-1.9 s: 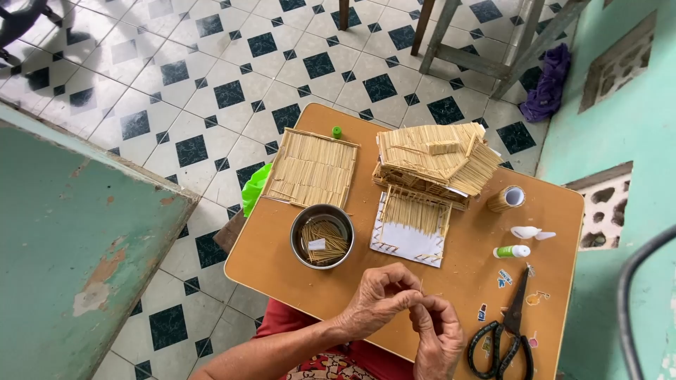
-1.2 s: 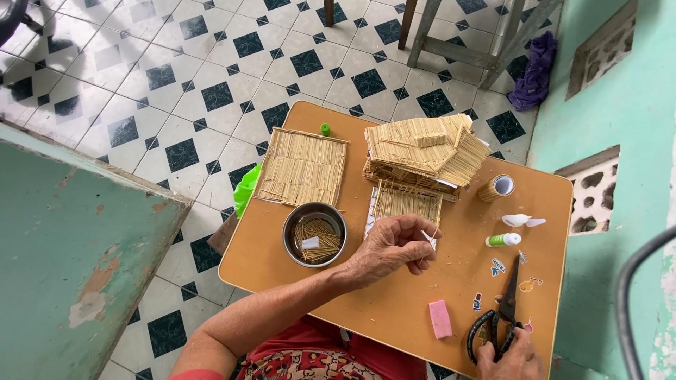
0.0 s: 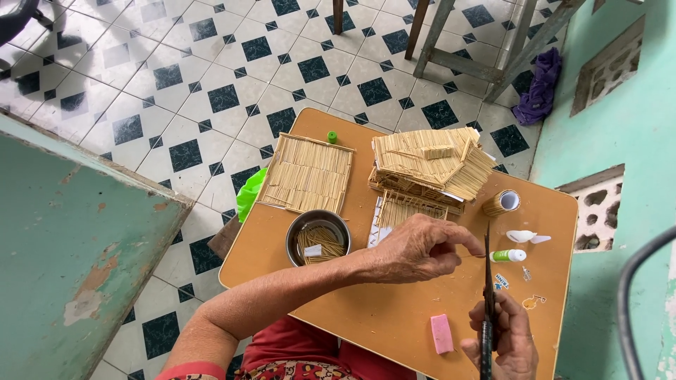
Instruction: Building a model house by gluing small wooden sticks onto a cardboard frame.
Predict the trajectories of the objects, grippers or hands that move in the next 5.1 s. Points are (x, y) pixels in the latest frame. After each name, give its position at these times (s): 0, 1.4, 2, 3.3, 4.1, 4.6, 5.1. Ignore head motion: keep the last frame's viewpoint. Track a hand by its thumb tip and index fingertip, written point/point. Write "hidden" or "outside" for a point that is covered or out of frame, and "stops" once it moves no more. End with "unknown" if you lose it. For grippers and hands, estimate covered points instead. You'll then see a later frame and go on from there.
black scissors: (488, 306) (515, 346) (512, 340) stops
pink sanding block: (441, 334) (441, 334) (440, 332) (432, 307) (448, 317) (447, 310) (444, 306)
thin wooden stick: (481, 255) (438, 293) (431, 302) hidden (422, 307) (431, 321) (460, 300)
left hand: (451, 256)/(481, 254) (424, 292)/(427, 294) (414, 306)/(420, 303) (405, 308)/(421, 308) (410, 312)/(417, 311) (431, 324)/(429, 325) (428, 319)/(432, 321)
right hand: (463, 337)/(494, 295) (494, 354)/(522, 363) (436, 339)/(450, 336) (428, 310)/(446, 310) (454, 316)/(464, 311) (439, 315)/(437, 311) (455, 305)/(451, 303)

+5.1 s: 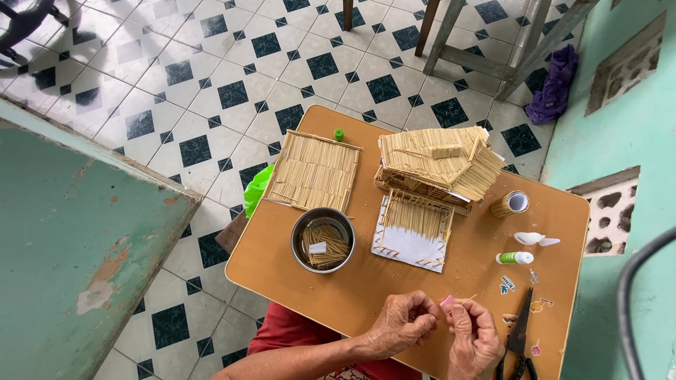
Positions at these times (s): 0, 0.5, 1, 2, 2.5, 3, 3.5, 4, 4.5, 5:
white cardboard panel partly covered with sticks: (413, 230) (413, 230) (413, 230) (413, 230) (415, 231) (417, 238) (417, 242) stops
thin wooden stick: (465, 300) (458, 275) (464, 272) (397, 276) (405, 274) (408, 276) (412, 285) (388, 299) (390, 300) (397, 299)
left hand: (432, 318)/(436, 320) (416, 302)/(424, 301) (400, 297)/(405, 299) (383, 296)/(372, 255) (382, 289)/(376, 249) (376, 301)/(382, 277) (377, 304)/(380, 281) (385, 310)/(388, 311) (391, 308)/(389, 312) (395, 308)/(394, 308)
right hand: (459, 305)/(455, 303) (458, 287)/(463, 288) (463, 283)/(468, 285) (396, 294)/(402, 288) (405, 281)/(412, 261) (409, 290)/(417, 265) (415, 302)/(420, 284) (390, 326)/(399, 314) (508, 295)/(515, 301) (509, 259)/(527, 270)

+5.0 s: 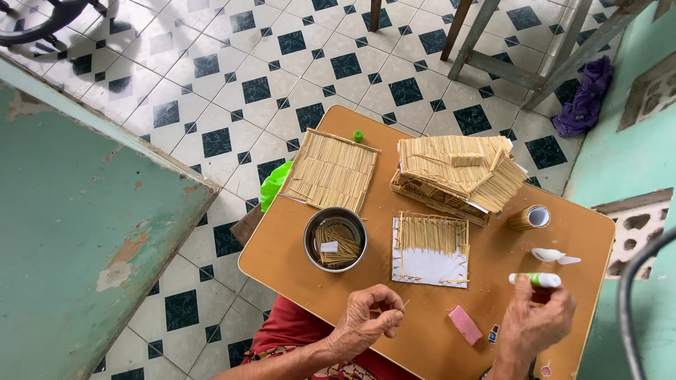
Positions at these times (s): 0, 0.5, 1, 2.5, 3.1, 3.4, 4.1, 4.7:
green and white glue stick: (534, 280) (443, 315) (426, 302) (450, 291) (447, 301) (440, 294) (434, 299) (414, 307)
thin wooden stick: (405, 305) (414, 292) (407, 292) (397, 287) (403, 291) (403, 290) (400, 285) (395, 294)
left hand: (402, 314)/(401, 314) (412, 303)/(408, 300) (402, 304)/(403, 299) (386, 295)/(388, 295) (394, 303)/(390, 300) (393, 304)/(388, 300) (390, 293)/(388, 283) (391, 295)/(396, 293)
right hand: (524, 275)/(543, 287) (435, 332)/(456, 305) (430, 312)/(434, 289) (442, 291)/(460, 277) (438, 300)/(456, 290) (432, 294)/(449, 282) (425, 304)/(441, 289) (407, 314)/(419, 301)

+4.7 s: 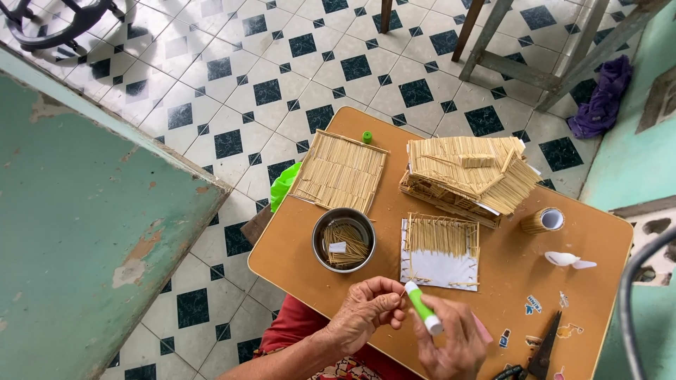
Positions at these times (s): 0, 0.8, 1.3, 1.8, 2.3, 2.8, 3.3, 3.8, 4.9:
green and white glue stick: (423, 307) (428, 311) (443, 303) (427, 321) (441, 315) (423, 323) (444, 307) (425, 303) (514, 300)
thin wooden stick: (404, 294) (402, 290) (412, 297) (415, 298) (408, 302) (408, 295) (405, 292) (402, 294) (399, 247)
left hand: (400, 296)/(404, 294) (394, 297)/(397, 299) (401, 310)/(404, 303) (401, 310)/(398, 306) (398, 308)/(394, 314) (394, 299)/(392, 314) (391, 297)/(388, 319) (398, 300)/(396, 310) (397, 256)/(397, 264)
right hand: (415, 314)/(427, 302) (420, 317)/(435, 300) (434, 307)/(449, 296) (418, 328)/(430, 313) (425, 319)/(428, 315) (407, 332)/(414, 316) (438, 310)/(452, 300) (417, 306)/(431, 298) (509, 300)/(524, 303)

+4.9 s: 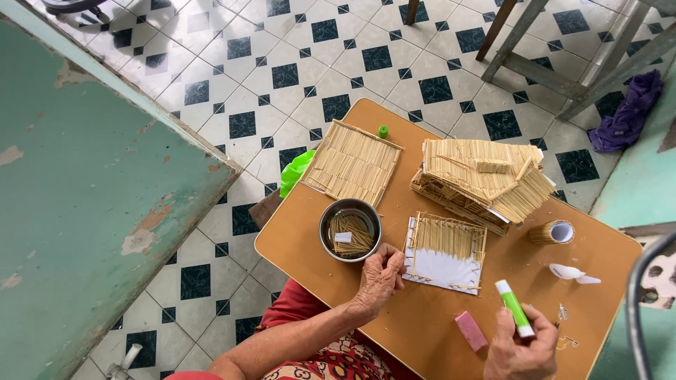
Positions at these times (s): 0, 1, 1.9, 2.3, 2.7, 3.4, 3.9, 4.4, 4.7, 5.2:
green and white glue stick: (514, 308) (550, 288) (521, 276) (524, 275) (526, 275) (526, 273) (527, 273) (525, 274) (525, 273) (517, 271)
left hand: (401, 253)/(401, 261) (399, 252)/(398, 258) (397, 239)/(392, 246) (397, 241)/(392, 248) (400, 241)/(397, 249) (404, 238)/(397, 252) (394, 249)/(399, 252) (392, 257)/(394, 250) (393, 255)/(394, 255) (378, 268)/(383, 269)
right hand: (509, 308)/(524, 312) (539, 292)/(549, 290) (508, 274)/(529, 278) (508, 271)/(531, 277) (510, 269)/(540, 273) (510, 268)/(532, 276) (510, 268)/(536, 274) (508, 266)/(535, 272) (508, 266)/(537, 271) (496, 273)/(527, 273)

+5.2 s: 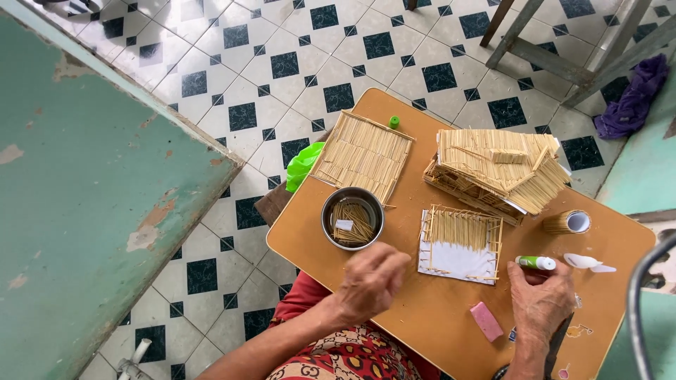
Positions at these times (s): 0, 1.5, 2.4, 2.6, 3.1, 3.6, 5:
round metal bowl of sticks: (352, 218) (348, 224) (343, 220) (342, 221) stops
left hand: (400, 263)/(405, 264) (367, 251)/(343, 199) (357, 255)/(343, 202) (358, 250)/(336, 196) (378, 222)/(377, 203) (401, 227)/(399, 233) (411, 233)/(413, 234)
right hand: (513, 264)/(545, 264) (359, 237)/(361, 228) (354, 222)/(353, 218) (351, 221)/(351, 219) (381, 234)/(377, 224) (393, 235)/(387, 240) (399, 230)/(398, 233)

